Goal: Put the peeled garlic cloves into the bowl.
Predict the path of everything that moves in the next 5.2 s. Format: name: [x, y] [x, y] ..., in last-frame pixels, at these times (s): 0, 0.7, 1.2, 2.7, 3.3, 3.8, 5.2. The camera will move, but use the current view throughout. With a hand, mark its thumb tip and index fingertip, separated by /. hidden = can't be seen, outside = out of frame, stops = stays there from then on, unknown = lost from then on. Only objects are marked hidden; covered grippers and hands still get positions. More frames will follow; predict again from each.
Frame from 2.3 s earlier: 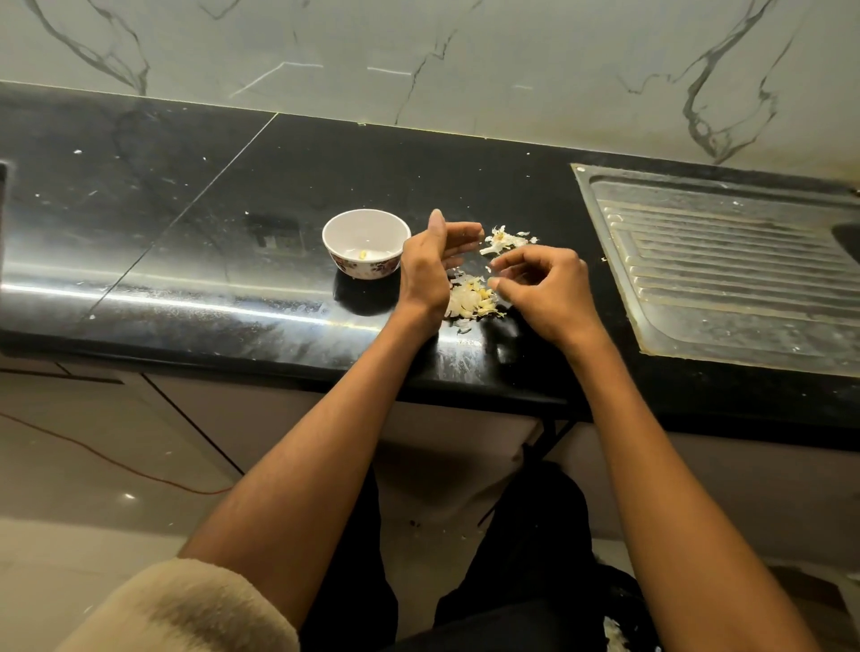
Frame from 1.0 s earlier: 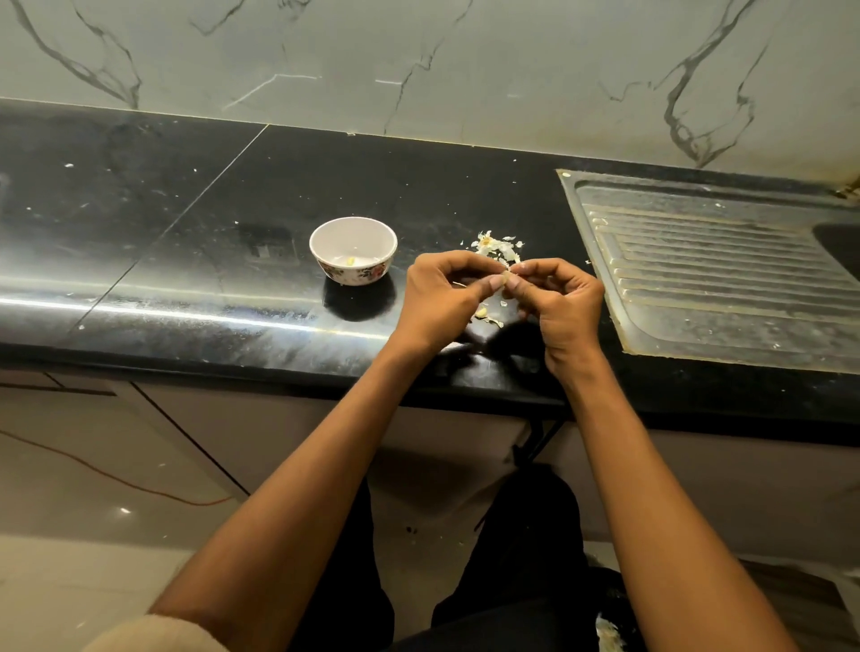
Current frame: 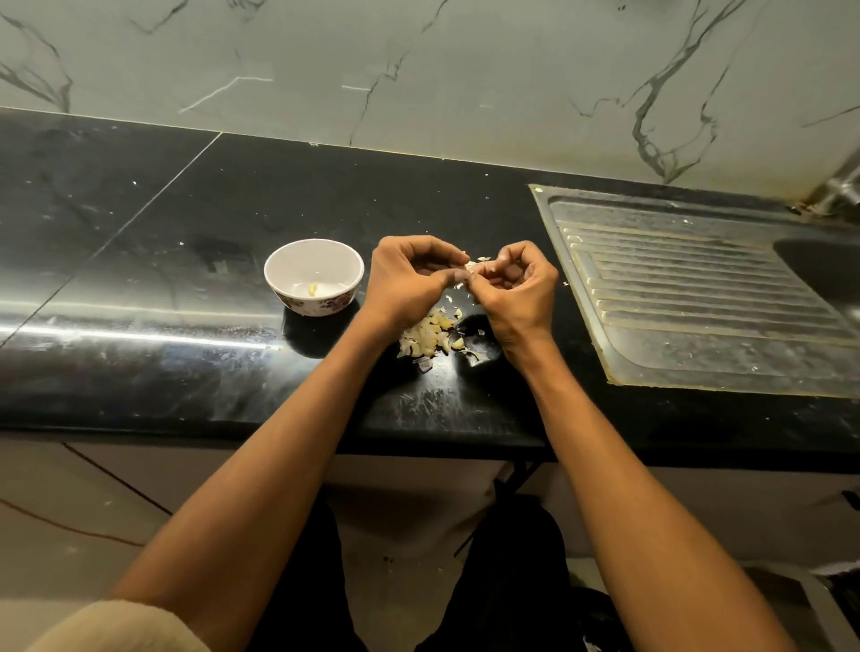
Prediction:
right hand: [470, 273]/[496, 265] [470, 280]/[512, 265] [468, 274]/[471, 265] [465, 273]/[463, 282] [476, 272]/[468, 272] [470, 274]/[463, 278] [465, 281]/[466, 289]

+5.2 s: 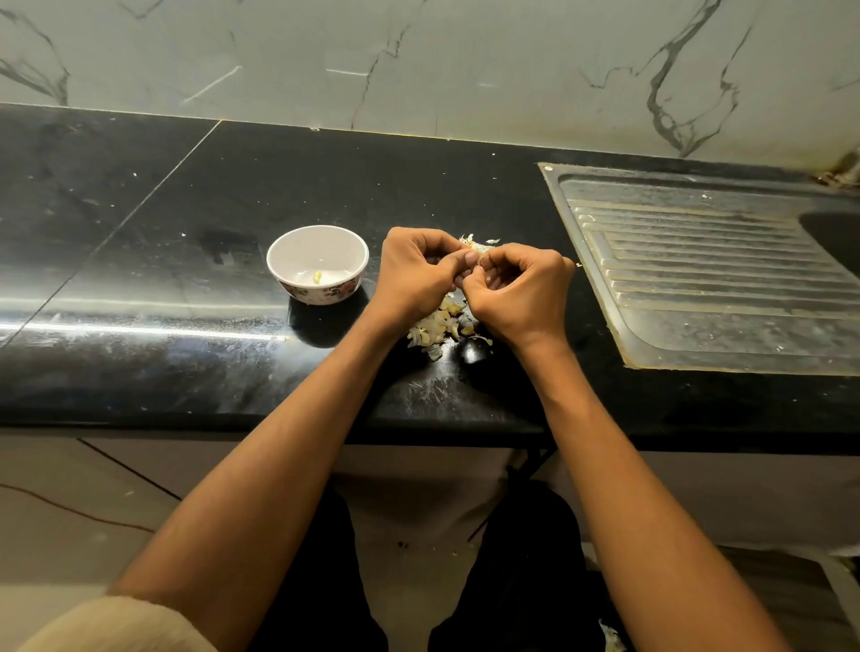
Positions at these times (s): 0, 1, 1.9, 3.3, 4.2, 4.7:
right hand: [474, 265]/[475, 273] [477, 256]/[473, 264] [475, 253]/[474, 255] [479, 259]/[471, 263] [489, 263]/[481, 271] [513, 240]/[501, 271]

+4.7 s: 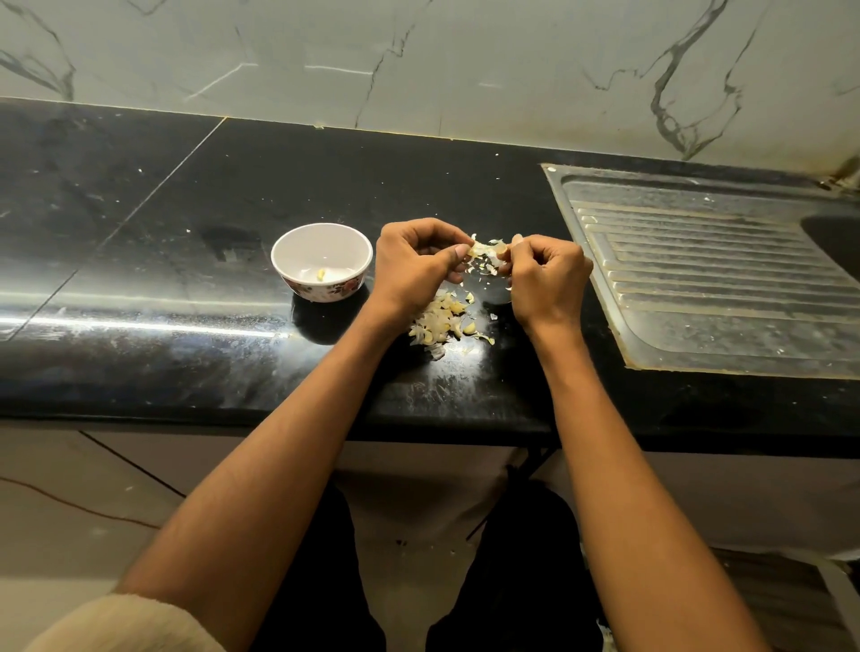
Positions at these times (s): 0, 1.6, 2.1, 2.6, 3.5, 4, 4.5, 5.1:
small garlic clove: [470, 251] [471, 248] [349, 223] hidden hidden hidden hidden hidden
small garlic clove: hidden hidden hidden hidden [458, 307] [465, 280] [472, 253] [467, 256]
left hand: [462, 251]/[468, 246] [457, 245]/[458, 231] [438, 254]/[427, 230] [440, 250]/[439, 231] [436, 225]/[454, 218] [452, 248]/[462, 234] [463, 256]/[463, 254] [461, 256]/[462, 254]
right hand: [516, 241]/[504, 271] [473, 248]/[479, 243] [362, 226]/[348, 222] [364, 214]/[361, 201] [457, 309]/[450, 297] [468, 288]/[468, 268] [466, 261]/[488, 246] [469, 261]/[464, 259]

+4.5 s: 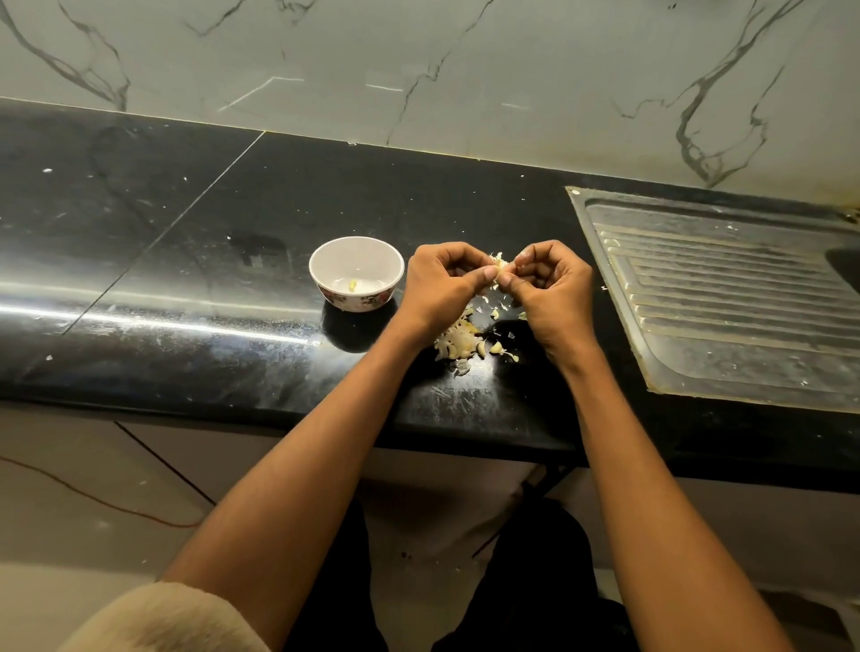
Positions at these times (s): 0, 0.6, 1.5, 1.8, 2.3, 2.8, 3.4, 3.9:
right hand: [494, 279]/[516, 265] [497, 279]/[492, 277] [501, 285]/[495, 292] [505, 278]/[497, 285] [502, 279]/[496, 288] [504, 279]/[496, 286] [509, 274]/[506, 270] [499, 285]/[506, 282]

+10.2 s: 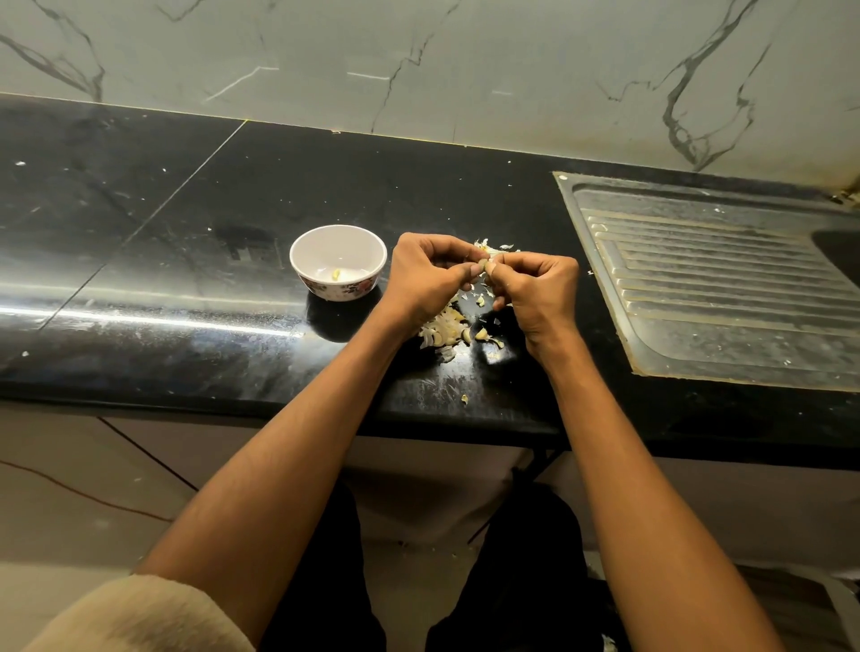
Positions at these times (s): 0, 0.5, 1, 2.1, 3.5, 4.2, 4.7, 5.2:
right hand: [487, 267]/[485, 268] [484, 263]/[484, 264] [486, 268]/[481, 266] [489, 269]/[485, 269] [496, 272]/[494, 278] [494, 257]/[493, 266] [495, 261]/[495, 248] [478, 263]/[484, 265]

